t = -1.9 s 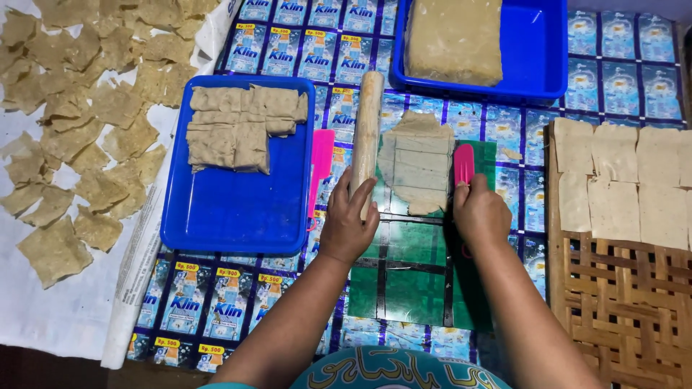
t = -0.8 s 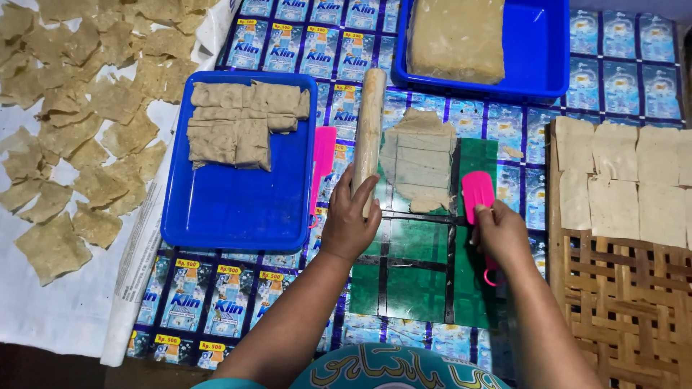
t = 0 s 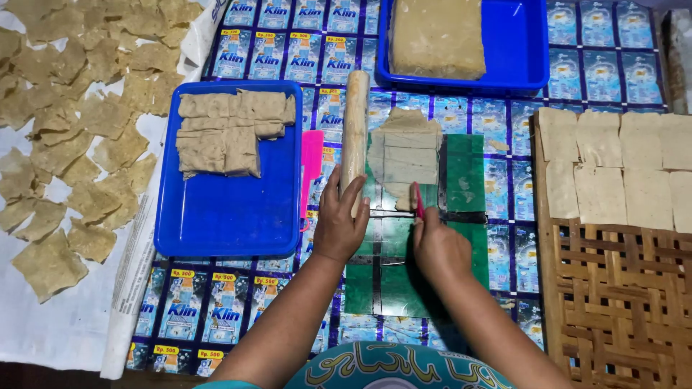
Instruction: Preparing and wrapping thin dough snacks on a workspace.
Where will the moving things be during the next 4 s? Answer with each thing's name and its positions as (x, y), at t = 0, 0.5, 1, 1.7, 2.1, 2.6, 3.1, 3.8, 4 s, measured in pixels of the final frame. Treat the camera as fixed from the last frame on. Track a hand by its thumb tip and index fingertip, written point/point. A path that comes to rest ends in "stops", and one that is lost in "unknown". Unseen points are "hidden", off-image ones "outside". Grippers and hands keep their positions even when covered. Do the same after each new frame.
pink plastic spatula: (418, 214) (411, 247) (474, 215) (467, 198) (473, 168) (478, 182) (485, 182) stops
thin dough rectangle: (410, 164) (410, 164) (410, 164) (410, 164) (410, 150) (384, 136) (451, 188) outside outside
small crumpled dough scrap: (403, 198) (369, 224) (381, 229) stops
left hand: (365, 199)/(367, 175) (360, 197)/(364, 175) (362, 200)/(368, 181) (430, 200)/(415, 161) (423, 163)/(415, 159) (391, 135)/(386, 136) (425, 169)/(423, 169) (545, 243)/(550, 211) (544, 240)/(551, 207)
right hand: (419, 225)/(426, 222) (415, 256)/(401, 236) (479, 221)/(462, 208) (463, 195)/(463, 194) (463, 167)/(459, 168) (440, 186)/(451, 174) (502, 179)/(472, 179) outside outside

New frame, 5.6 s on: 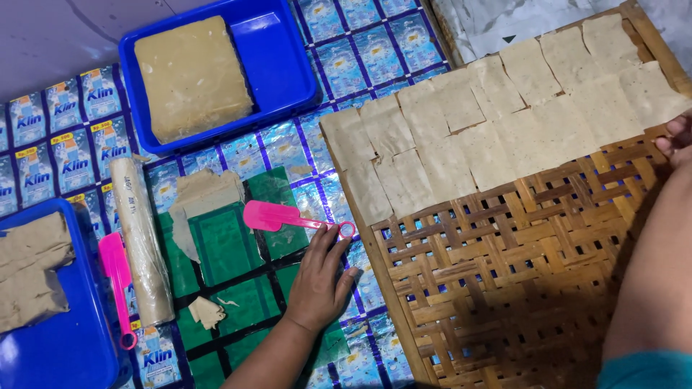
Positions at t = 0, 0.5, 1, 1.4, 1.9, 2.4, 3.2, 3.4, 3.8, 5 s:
wooden rolling pin: (142, 240) (142, 240) (114, 268) (42, 272) (42, 272) (42, 272) (59, 279) (114, 311) (120, 242) (153, 246)
pink plastic spatula: (293, 220) (293, 220) (276, 241) (186, 268) stops
ragged thin dough sheet: (202, 197) (202, 197) (202, 197) (203, 203) (170, 219) (178, 227) (30, 293) stops
left hand: (357, 271)/(347, 238) (322, 282)/(325, 255) (150, 314)/(133, 291) (162, 236)/(156, 192) (151, 233)/(148, 211) (171, 218)/(171, 203) (146, 303)/(107, 275) (168, 311)/(162, 268) (150, 251)/(134, 218) (138, 216)/(145, 211)
right hand: (674, 130)/(684, 107) (417, 220)/(421, 217) (322, 240)/(317, 221) (226, 207)/(212, 175) (215, 217)/(194, 198) (221, 205)/(207, 191) (156, 247)/(150, 226) (180, 246)/(217, 234) (196, 181)/(224, 184) (216, 184)/(234, 177)

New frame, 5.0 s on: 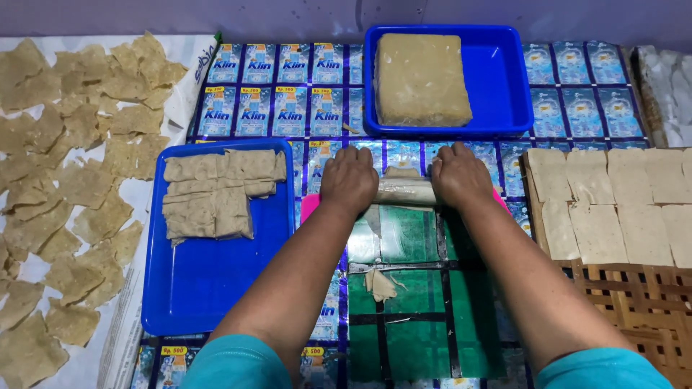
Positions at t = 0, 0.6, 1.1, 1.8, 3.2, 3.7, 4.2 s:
wooden rolling pin: (407, 192) (397, 197) (397, 195) (397, 221) (400, 197) stops
left hand: (370, 167)/(367, 165) (361, 178)/(358, 156) (357, 165)/(355, 138) (377, 228)/(368, 198) (368, 180)/(361, 184) (365, 187)/(358, 165) (363, 178)/(355, 157)
right hand: (438, 164)/(442, 164) (424, 169)/(427, 136) (413, 154)/(429, 120) (422, 230)/(425, 189) (432, 181)/(439, 186) (433, 185)/(433, 158) (430, 175)/(432, 146)

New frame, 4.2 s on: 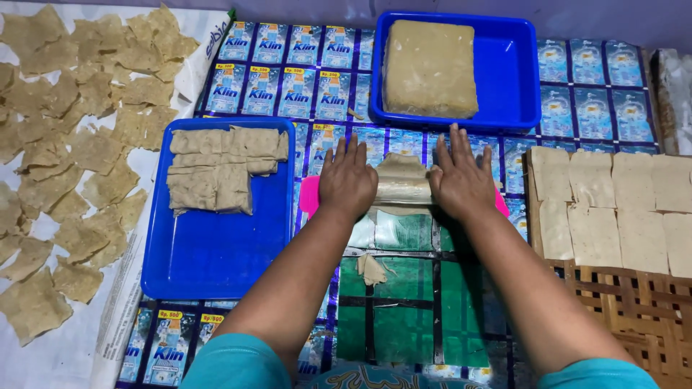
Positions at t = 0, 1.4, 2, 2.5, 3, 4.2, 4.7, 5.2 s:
wooden rolling pin: (403, 191) (405, 180) (399, 219) (391, 196) (337, 190) (339, 183) stops
pink plastic spatula: (503, 206) (503, 206) (503, 206) (495, 213) (453, 262) (435, 212) (381, 261) (376, 237)
left hand: (368, 167)/(362, 145) (371, 141)/(362, 116) (371, 221)/(364, 191) (366, 246)/(345, 222) (350, 242)/(347, 216) stops
right hand: (437, 169)/(442, 140) (432, 139)/(447, 108) (426, 226)/(445, 189) (495, 219)/(505, 200) (450, 253)/(460, 252) (436, 211)/(445, 209) (387, 259)/(396, 256) (384, 236)/(392, 234)

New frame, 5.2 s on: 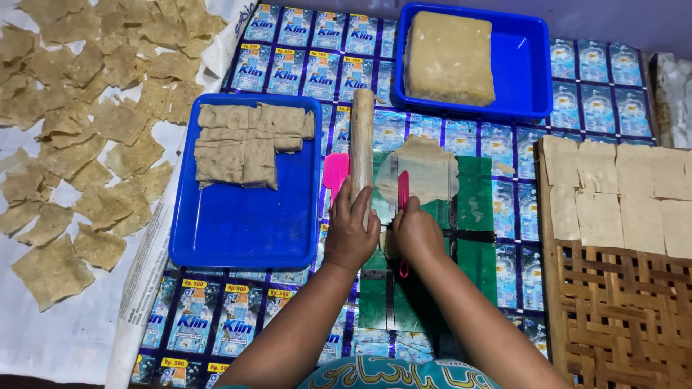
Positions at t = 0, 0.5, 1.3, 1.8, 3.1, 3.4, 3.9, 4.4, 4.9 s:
pink plastic spatula: (403, 207) (419, 179) (495, 158) (460, 152) (480, 194) (460, 192) (490, 203) (483, 210) (495, 199)
right hand: (401, 214)/(408, 214) (420, 189)/(425, 185) (486, 165)/(487, 166) (452, 161)/(453, 159) (479, 203)/(478, 198) (456, 201)/(454, 195) (486, 209)/(478, 193) (472, 207)/(467, 200) (493, 197)/(494, 197)

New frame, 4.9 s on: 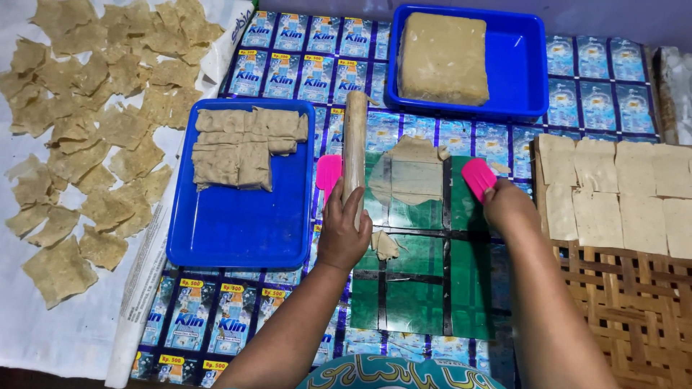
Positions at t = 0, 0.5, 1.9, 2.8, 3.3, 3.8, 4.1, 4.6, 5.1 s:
wooden rolling pin: (354, 160) (352, 161) (350, 157) (331, 166) stops
pink plastic spatula: (491, 194) (448, 231) (480, 221) (481, 203) (491, 212) stops
thin dough rectangle: (416, 178) (416, 178) (416, 178) (413, 160) (437, 166) (472, 189) (500, 222) (544, 285) (636, 267)
left hand: (363, 212)/(364, 189) (364, 212)/(363, 189) (370, 205)/(366, 185) (413, 162)/(410, 164) (423, 157)/(418, 153) (457, 175)/(451, 172) (482, 201)/(475, 196) (516, 249)/(515, 250) (611, 230)/(604, 233)
right hand: (489, 192)/(490, 193) (447, 229)/(450, 231) (486, 222)/(481, 220) (480, 210)/(472, 194) (471, 186)/(447, 193) (509, 222)/(462, 217) (535, 236)/(511, 236) (571, 298)/(578, 301) (660, 291)/(668, 295)

